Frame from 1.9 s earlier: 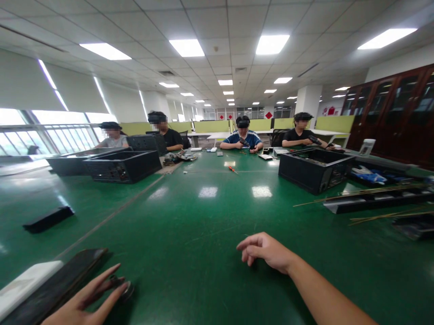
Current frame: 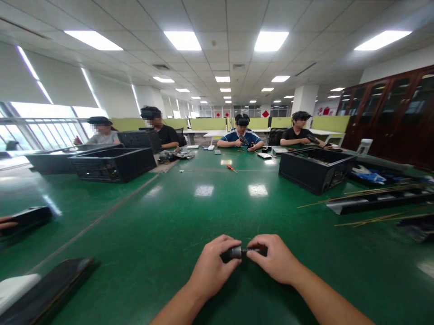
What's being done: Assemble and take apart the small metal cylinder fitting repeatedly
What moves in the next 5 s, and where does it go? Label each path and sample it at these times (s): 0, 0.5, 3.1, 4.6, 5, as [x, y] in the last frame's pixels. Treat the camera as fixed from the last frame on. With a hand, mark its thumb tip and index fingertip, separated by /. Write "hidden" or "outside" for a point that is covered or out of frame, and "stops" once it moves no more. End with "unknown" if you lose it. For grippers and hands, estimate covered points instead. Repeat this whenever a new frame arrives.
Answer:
metal cylinder fitting with shaft: [235, 253] [233, 250] hidden [120, 295] hidden
small metal sleeve: [254, 252] [256, 247] [274, 243] hidden hidden
right hand: [249, 255]/[247, 254] [254, 253]/[251, 248] [271, 241]/[260, 239] [239, 260]/[234, 265] [238, 263]/[233, 266]

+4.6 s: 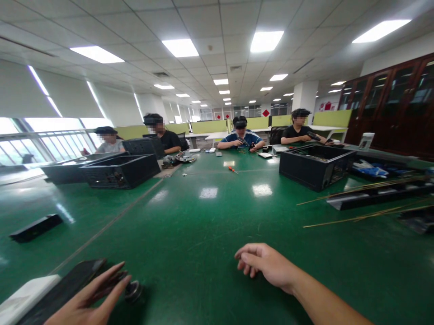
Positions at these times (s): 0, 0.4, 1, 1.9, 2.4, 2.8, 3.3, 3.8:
metal cylinder fitting with shaft: [132, 290] hidden hidden [235, 254] [235, 254] [233, 250] [230, 249] [227, 245]
small metal sleeve: hidden hidden hidden [253, 253] [254, 253] [253, 248] [254, 246] [252, 241]
right hand: [239, 256]/[235, 261] [238, 259]/[234, 263] [240, 257]/[235, 257] [247, 262]/[243, 258] [251, 259]/[246, 253] [250, 254]/[247, 253] [252, 251]/[249, 248] [251, 243]/[250, 247]

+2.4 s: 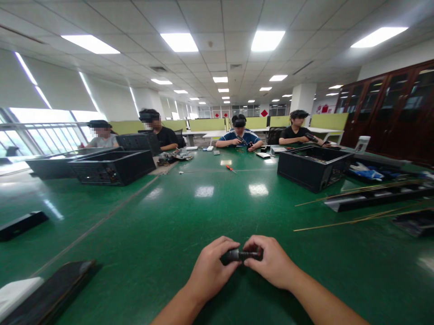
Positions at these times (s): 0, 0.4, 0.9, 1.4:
metal cylinder fitting with shaft: [233, 255] [230, 252] [228, 250] [225, 246]
small metal sleeve: [252, 255] [251, 250] [253, 247] [250, 242]
left hand: [237, 260]/[242, 249] [234, 258]/[238, 246] [232, 256]/[235, 243] [230, 253]/[232, 240]
right hand: [249, 261]/[244, 254] [248, 255]/[245, 254] [250, 252]/[247, 249] [250, 244]/[248, 248]

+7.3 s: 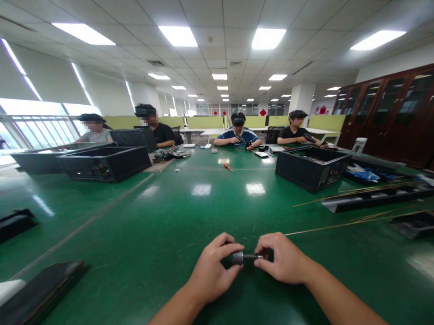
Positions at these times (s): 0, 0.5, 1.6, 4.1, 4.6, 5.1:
metal cylinder fitting with shaft: [237, 258] [237, 256] hidden [59, 324] [119, 284] [160, 257]
small metal sleeve: [259, 257] [262, 255] [260, 269] hidden hidden hidden
right hand: [258, 263]/[259, 262] [262, 262]/[264, 259] [262, 280]/[262, 275] [260, 285]/[257, 282] stops

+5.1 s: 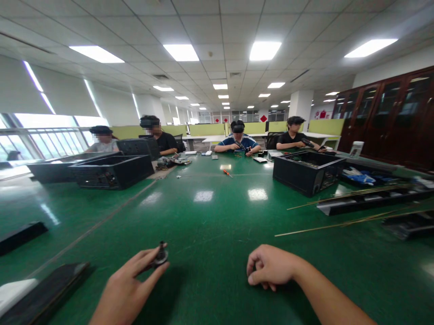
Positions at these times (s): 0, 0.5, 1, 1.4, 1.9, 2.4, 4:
metal cylinder fitting with shaft: [160, 257] [233, 250] [239, 248] [237, 245] [236, 243] [235, 241] hidden
small metal sleeve: hidden [246, 249] [252, 249] [254, 244] [255, 243] [258, 241] [248, 256]
left hand: [168, 262]/[170, 251] [236, 257]/[244, 244] [238, 255]/[243, 244] [239, 253]/[241, 241] [237, 252]/[239, 238] [235, 248]/[237, 236] unknown
right hand: [253, 287]/[250, 282] [249, 270]/[243, 244] [249, 263]/[245, 250] [247, 250]/[247, 247] [250, 246]/[250, 246] [255, 246]/[255, 243] [247, 261]/[245, 258]

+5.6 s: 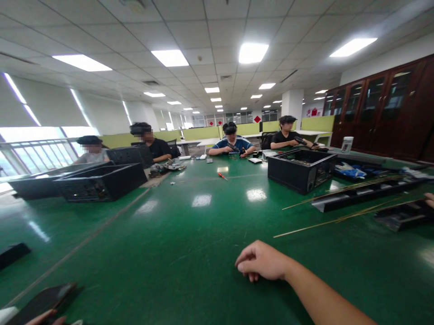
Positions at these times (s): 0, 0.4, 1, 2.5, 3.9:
metal cylinder fitting with shaft: [77, 322] [77, 322] [148, 272] [231, 265] [225, 256]
small metal sleeve: hidden hidden hidden [249, 262] [253, 254]
right hand: [239, 272]/[235, 271] [240, 273]/[235, 272] [240, 277]/[234, 266] [244, 267]/[247, 268] [252, 262]/[253, 258]

